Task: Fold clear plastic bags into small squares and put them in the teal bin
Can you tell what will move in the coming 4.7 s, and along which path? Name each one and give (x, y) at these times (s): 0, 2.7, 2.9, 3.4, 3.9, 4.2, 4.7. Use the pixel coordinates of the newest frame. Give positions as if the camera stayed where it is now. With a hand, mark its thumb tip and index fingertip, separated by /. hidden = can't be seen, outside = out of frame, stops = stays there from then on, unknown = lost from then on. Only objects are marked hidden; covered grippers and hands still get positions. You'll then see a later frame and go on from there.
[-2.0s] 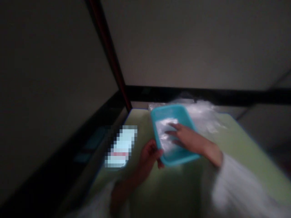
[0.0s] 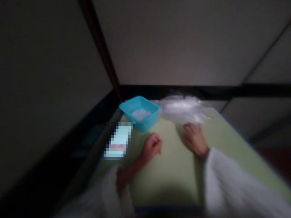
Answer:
clear plastic bag: (191, 120) (168, 153) (170, 158) (169, 156) (170, 160) (172, 160) (170, 160)
right hand: (186, 135)/(182, 128) (184, 149)/(181, 127) (182, 149)/(182, 128) (179, 150)/(178, 130) (180, 138)/(186, 123) (200, 126)/(208, 117) (176, 149)/(172, 141)

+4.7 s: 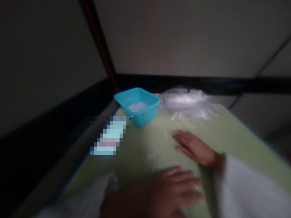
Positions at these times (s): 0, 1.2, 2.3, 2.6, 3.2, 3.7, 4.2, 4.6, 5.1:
clear plastic bag: (170, 161) (172, 165) (172, 168) (172, 168) (172, 165) (171, 165) (172, 167) (172, 157) (169, 150)
left hand: outside/(205, 199) (162, 145)/(163, 131) (165, 150)/(170, 139) (168, 153)/(170, 137) (156, 137)/(159, 137) (158, 138)/(161, 141) (155, 143)/(172, 148) (140, 117)/(164, 129) (148, 121)/(154, 128)
right hand: (178, 148)/(173, 138) (173, 173)/(167, 141) (173, 159)/(168, 141) (170, 163)/(170, 139) (172, 179)/(173, 169) (176, 192)/(178, 195) (190, 212)/(191, 208) (193, 127)/(190, 128) (190, 135)/(193, 123)

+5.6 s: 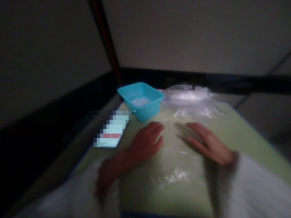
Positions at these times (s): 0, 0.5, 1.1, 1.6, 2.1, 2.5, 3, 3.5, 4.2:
left hand: (161, 138)/(165, 129) (170, 155)/(170, 134) (176, 166)/(180, 148) (175, 165)/(180, 151) (166, 143)/(171, 136) (168, 151)/(175, 136) (169, 152)/(176, 138) (170, 152)/(176, 140) (164, 142)/(167, 134)
right hand: (189, 139)/(185, 126) (179, 159)/(176, 133) (183, 137)/(178, 129) (182, 139)/(176, 128) (185, 141)/(180, 131) (189, 140)/(182, 132) (197, 136)/(190, 134) (194, 137)/(189, 128) (195, 157)/(183, 143)

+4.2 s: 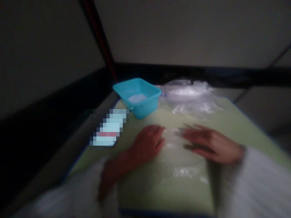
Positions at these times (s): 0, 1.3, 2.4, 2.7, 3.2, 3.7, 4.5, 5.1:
clear plastic bag: (176, 154) (173, 155) (172, 159) stops
left hand: (163, 139)/(165, 131) outside/(208, 193) (156, 128)/(154, 122) (159, 128)/(156, 122) (158, 128)/(154, 123) (159, 128)/(156, 123) (155, 131)/(156, 122) (164, 132)/(165, 120)
right hand: (194, 154)/(182, 139) (196, 144)/(187, 139) (185, 152)/(175, 136) (185, 154)/(174, 140) (184, 154)/(174, 141) unknown

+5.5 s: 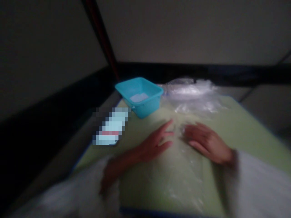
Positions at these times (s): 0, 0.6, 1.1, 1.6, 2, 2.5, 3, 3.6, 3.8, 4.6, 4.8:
clear plastic bag: (176, 161) (176, 161) (176, 162) (178, 160) (175, 153) (175, 154) (176, 154) (174, 157) stops
left hand: (173, 144)/(173, 121) (169, 150)/(176, 133) (169, 150)/(175, 132) (169, 142)/(178, 134) (166, 140)/(168, 129) (179, 173)/(179, 142) (181, 172)/(177, 138) (183, 185)/(179, 142) (184, 181)/(180, 141) (169, 146)/(170, 151) (171, 151)/(173, 153)
right hand: (190, 144)/(182, 137) (188, 158)/(178, 133) (192, 155)/(184, 131) (194, 139)/(186, 127) (195, 134)/(191, 123) (196, 132)/(192, 122) (188, 147)/(181, 129) (181, 160)/(176, 133) (182, 156)/(176, 135) (184, 146)/(187, 149) (187, 146)/(188, 150)

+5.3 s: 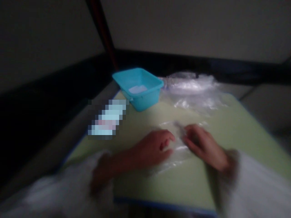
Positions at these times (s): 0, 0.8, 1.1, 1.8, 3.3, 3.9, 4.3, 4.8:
left hand: (171, 152)/(175, 147) (180, 207)/(193, 166) (180, 203)/(192, 160) (179, 193)/(191, 168) (163, 141)/(169, 126) (169, 154)/(174, 134) (170, 156)/(174, 134) (170, 159)/(173, 133)
right hand: (186, 138)/(184, 134) (185, 138)/(182, 132) (189, 135)/(184, 129) (182, 139)/(176, 127) (175, 153)/(173, 127) (187, 133)/(182, 119) (191, 132)/(186, 118) (192, 132)/(186, 118)

